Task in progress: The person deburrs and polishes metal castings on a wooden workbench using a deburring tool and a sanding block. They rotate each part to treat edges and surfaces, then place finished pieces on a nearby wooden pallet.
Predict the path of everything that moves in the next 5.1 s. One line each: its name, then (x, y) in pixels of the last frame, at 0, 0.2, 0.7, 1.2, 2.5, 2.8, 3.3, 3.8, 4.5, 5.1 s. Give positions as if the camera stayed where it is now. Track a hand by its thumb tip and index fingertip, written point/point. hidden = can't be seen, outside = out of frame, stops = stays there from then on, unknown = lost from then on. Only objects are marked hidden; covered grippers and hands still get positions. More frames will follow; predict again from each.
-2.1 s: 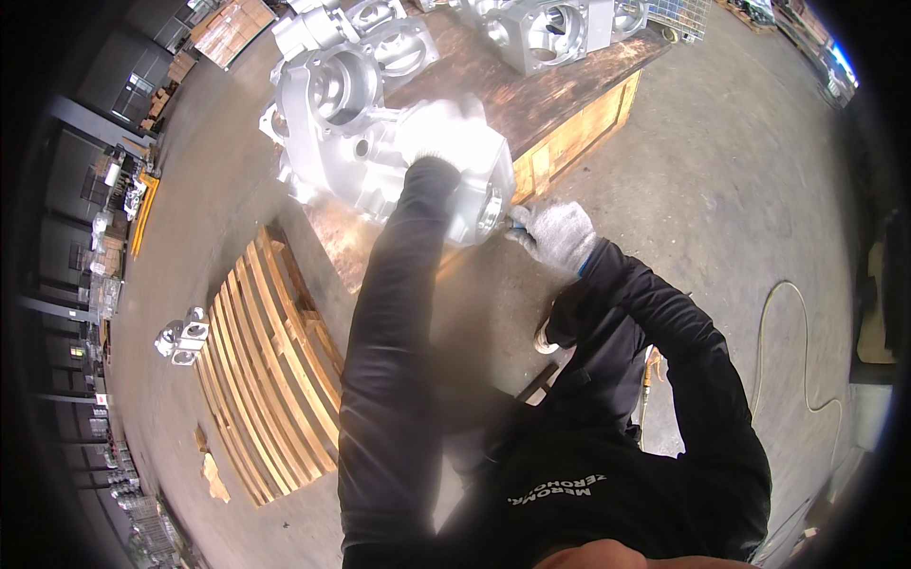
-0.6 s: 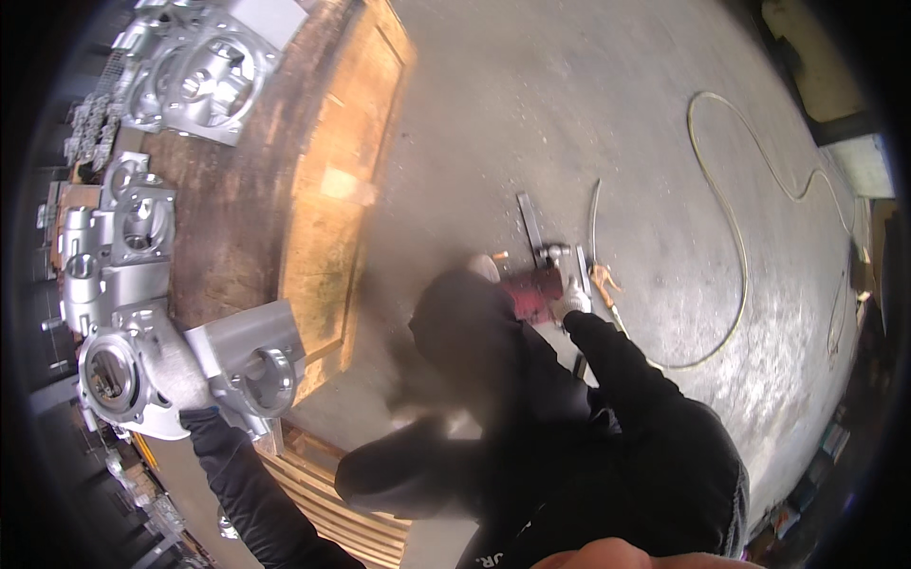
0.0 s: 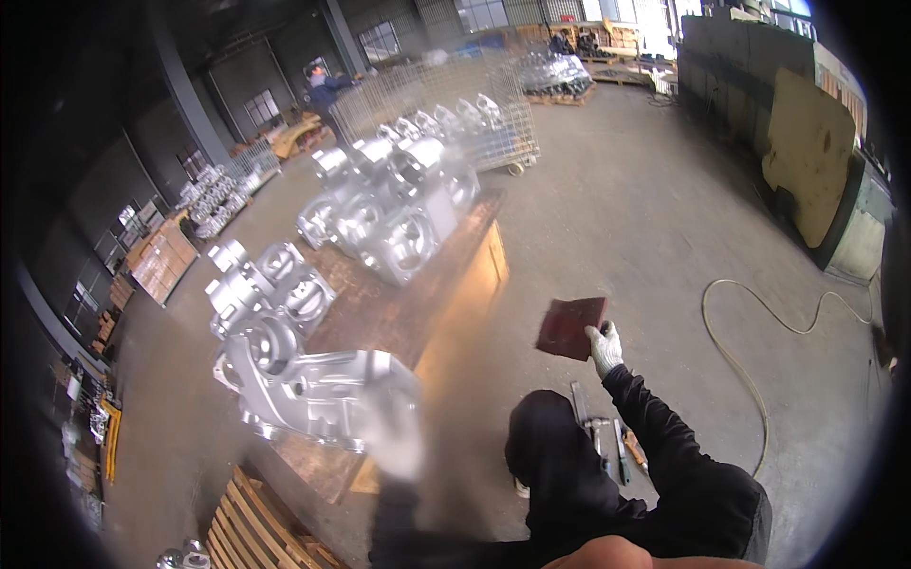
dark red sanding sheet: (571, 327) (507, 349) (449, 486) (426, 475) (421, 422) (410, 421) (403, 438) (419, 429) (293, 357) (294, 361)
left hand: (400, 396)/(378, 383) (460, 447)/(447, 437) (441, 470)/(442, 458) (427, 482)/(434, 470) (376, 356)/(366, 348) (374, 376)/(365, 359) (380, 372)/(367, 359) (382, 365)/(365, 356) (241, 312)/(247, 305) (237, 311)/(245, 308)
right hand: (588, 330)/(591, 326) (542, 335)/(536, 326) (448, 463)/(442, 451) (449, 477)/(435, 468) (428, 431)/(413, 423) (422, 431)/(403, 423) (419, 448)/(402, 436) (437, 446)/(414, 429) (298, 367)/(299, 359) (286, 358)/(285, 362)

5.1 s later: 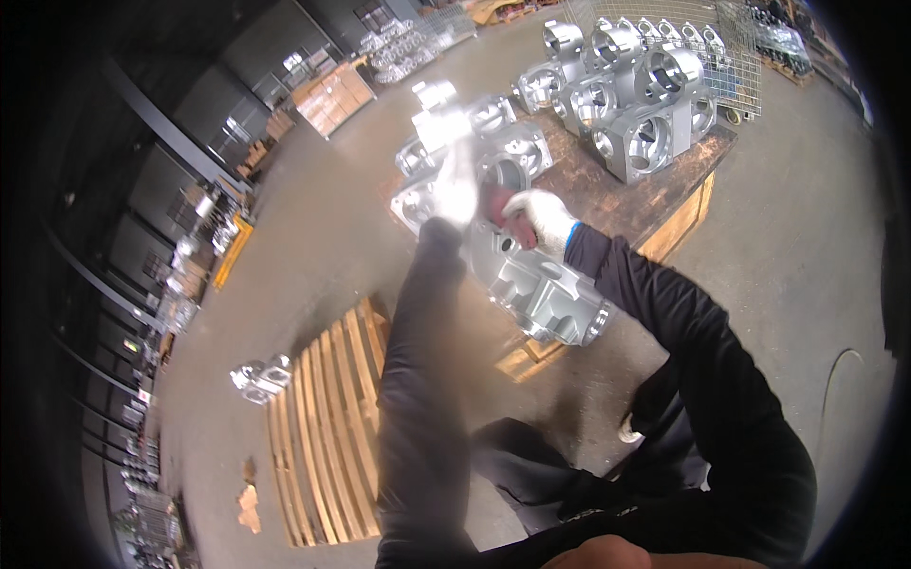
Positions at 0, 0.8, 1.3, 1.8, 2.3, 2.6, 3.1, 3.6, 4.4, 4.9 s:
silver metal casting: (524, 263) (517, 263) (522, 252) (519, 258) (520, 282) (518, 253) (509, 263) stops
dark red sanding sheet: (510, 216) (497, 210) (545, 213) (619, 248) (573, 366) (497, 376) (495, 318) (469, 355) (479, 342) (490, 339)
left hand: (460, 146)/(463, 146) (470, 161)/(466, 143) (470, 156)/(465, 144) (475, 144)/(460, 151) (497, 178)/(500, 159) (500, 185)/(500, 162) (453, 292)/(441, 274) (437, 290)/(438, 282) (419, 311)/(407, 307) (491, 340)/(488, 333)
right hand: (503, 211)/(496, 214) (511, 224)/(502, 208) (553, 212)/(542, 201) (639, 262)/(626, 240) (578, 386)/(562, 361) (501, 389)/(490, 356) (515, 347)/(510, 329) (483, 361)/(472, 348) (494, 354)/(485, 338) (562, 210)/(574, 198)

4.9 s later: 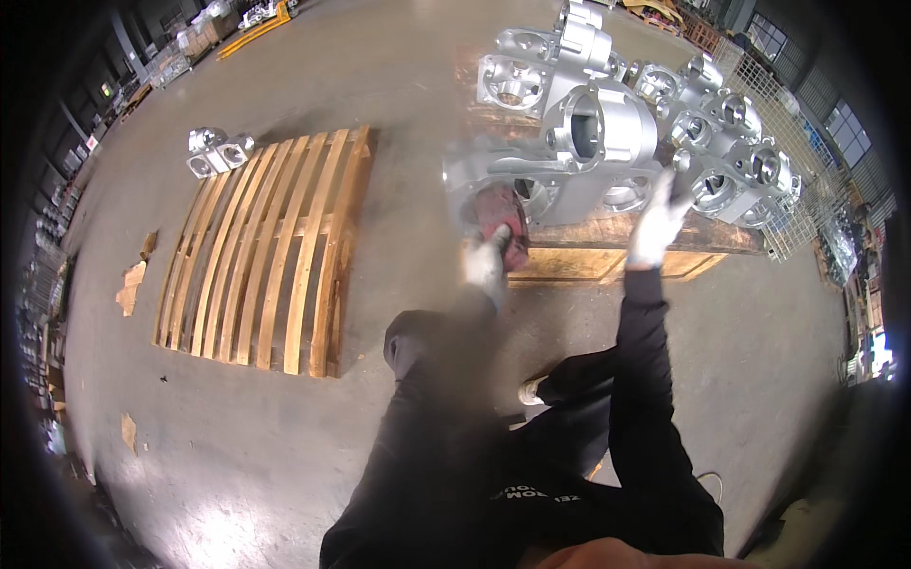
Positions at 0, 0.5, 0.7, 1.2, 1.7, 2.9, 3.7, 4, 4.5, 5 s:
silver metal casting: (569, 164) (571, 172) (569, 172) (571, 170) (569, 168) (579, 186) (584, 177) (595, 181) (556, 170) (564, 168)
dark red sanding sheet: (501, 223) (530, 199) (508, 208) (505, 203) (522, 227) (605, 219) (609, 224) (593, 212) (601, 229) (625, 234)
left hand: (505, 224)/(500, 218) (528, 202)/(522, 192) (505, 231)/(509, 220) (508, 187)/(503, 184) (524, 238)/(523, 230) (629, 168)/(615, 153) (627, 164)/(618, 152) (631, 186)/(629, 169) (602, 236)/(603, 230) (622, 236)/(626, 230)
right hand: (655, 170)/(658, 172) (664, 123)/(657, 126) (662, 121)/(654, 125) (659, 125)/(653, 124) (622, 232)/(627, 224) (600, 219)/(600, 216) (608, 218)/(608, 218) (588, 221)/(595, 210) (655, 231)/(659, 229) (646, 185)/(655, 180)

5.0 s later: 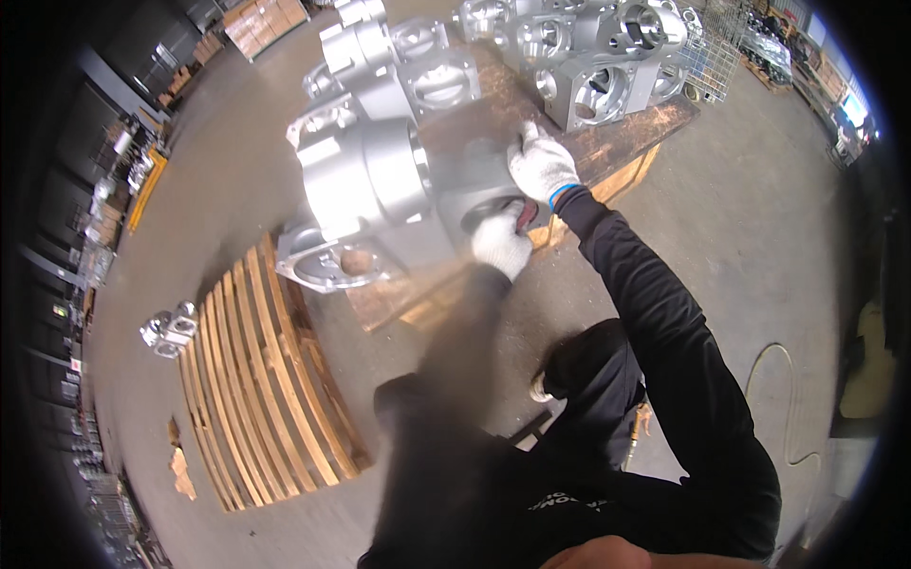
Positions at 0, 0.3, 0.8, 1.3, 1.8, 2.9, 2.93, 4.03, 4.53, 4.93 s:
silver metal casting: (410, 199) (405, 206) (402, 201) (405, 205) (412, 204) (393, 208) (393, 211) (424, 207) (408, 210) (413, 210)
dark red sanding sheet: (522, 213) (526, 209) (519, 205) (541, 253) (565, 199) (501, 276) (502, 276) (573, 240) (355, 232) (357, 189)
left hand: (520, 218)/(521, 208) (519, 222)/(520, 218) (523, 224)/(521, 217) (544, 263)/(534, 252) (324, 148)/(291, 146) (295, 124)/(278, 135) (295, 124)/(275, 137) (312, 115)/(289, 126) (315, 117)/(299, 115) (311, 123)/(297, 117)
right hand: (513, 147)/(523, 131) (514, 145)/(524, 124) (515, 142)/(524, 127) (547, 261)/(531, 260) (560, 181)/(562, 166) (517, 296)/(506, 282) (519, 296)/(505, 281) (570, 268)/(561, 236) (358, 234)/(342, 220) (394, 215)/(368, 196)

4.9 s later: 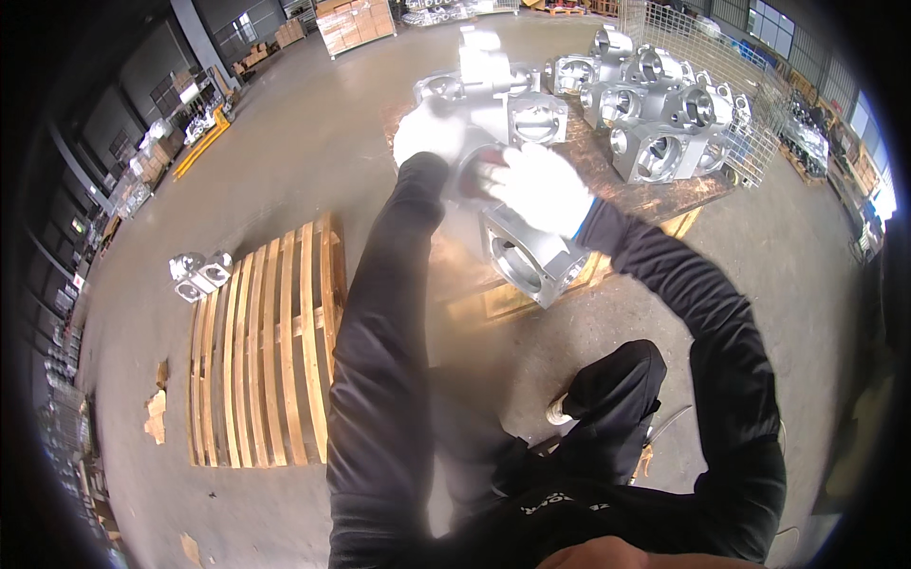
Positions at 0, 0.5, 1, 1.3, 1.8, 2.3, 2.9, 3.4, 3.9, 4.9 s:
silver metal casting: (498, 213) (489, 212) (469, 219) (460, 221) (453, 222) (451, 231) (449, 236) (491, 220) (512, 219) (475, 211)
dark red sanding sheet: (484, 171) (562, 185) (557, 232) (566, 216) (582, 234) (551, 189) (507, 158) (524, 141) (684, 345) hidden
left hand: (461, 111)/(443, 104) (453, 112)/(439, 102) (435, 117)/(430, 109) (427, 117)/(424, 109) (425, 116)/(422, 109) (429, 119)/(424, 109) (430, 126)/(426, 112) (451, 119)/(439, 110) (443, 106)/(441, 112) (403, 155)/(401, 158)
right hand: (507, 198)/(490, 179) (572, 207)/(563, 184) (578, 253)/(566, 232) (577, 239)/(573, 223) (594, 250)/(585, 236) (564, 210)/(560, 192) (509, 170)/(500, 158) (535, 144)/(529, 141) (681, 347)/(691, 346) (516, 168)/(513, 190)

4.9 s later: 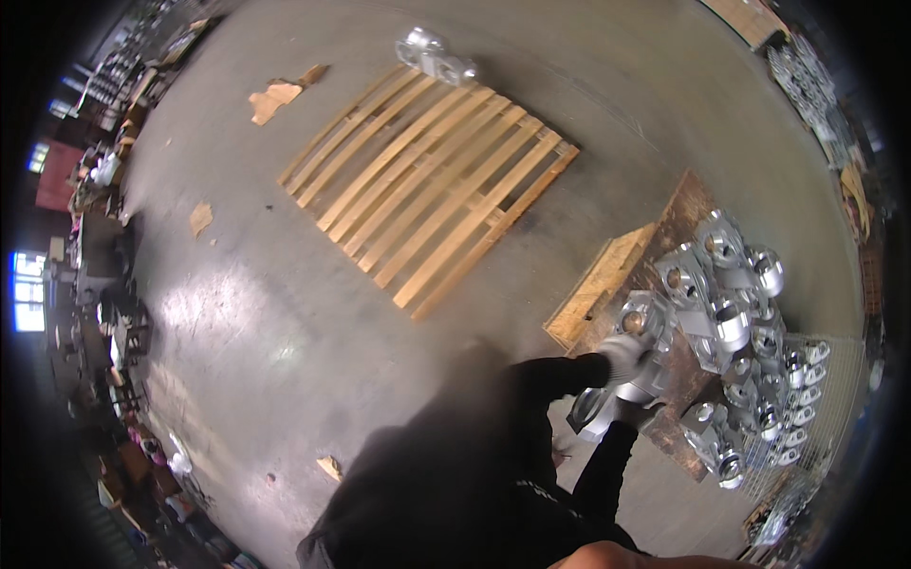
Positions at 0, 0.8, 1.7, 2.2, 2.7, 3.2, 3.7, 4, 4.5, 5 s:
silver metal casting: (626, 370) (619, 347) (454, 144) (406, 82) (408, 76) stops
left hand: (641, 357)/(641, 345) (330, 252)/(330, 258) (467, 115)/(462, 133) (401, 63)/(397, 72) (400, 54)/(398, 63) (399, 54)/(398, 62) (398, 58)/(397, 64) (368, 84)/(361, 81) (332, 254)/(331, 255) (401, 190)/(401, 194)
right hand: (657, 390)/(647, 382) (651, 355)/(637, 356) (484, 133)/(480, 144) (420, 76)/(417, 83) (422, 66)/(414, 79) (419, 67)/(416, 72) (413, 74)/(412, 80) (470, 130)/(468, 136) (589, 314)/(586, 320) (527, 399)/(530, 405)

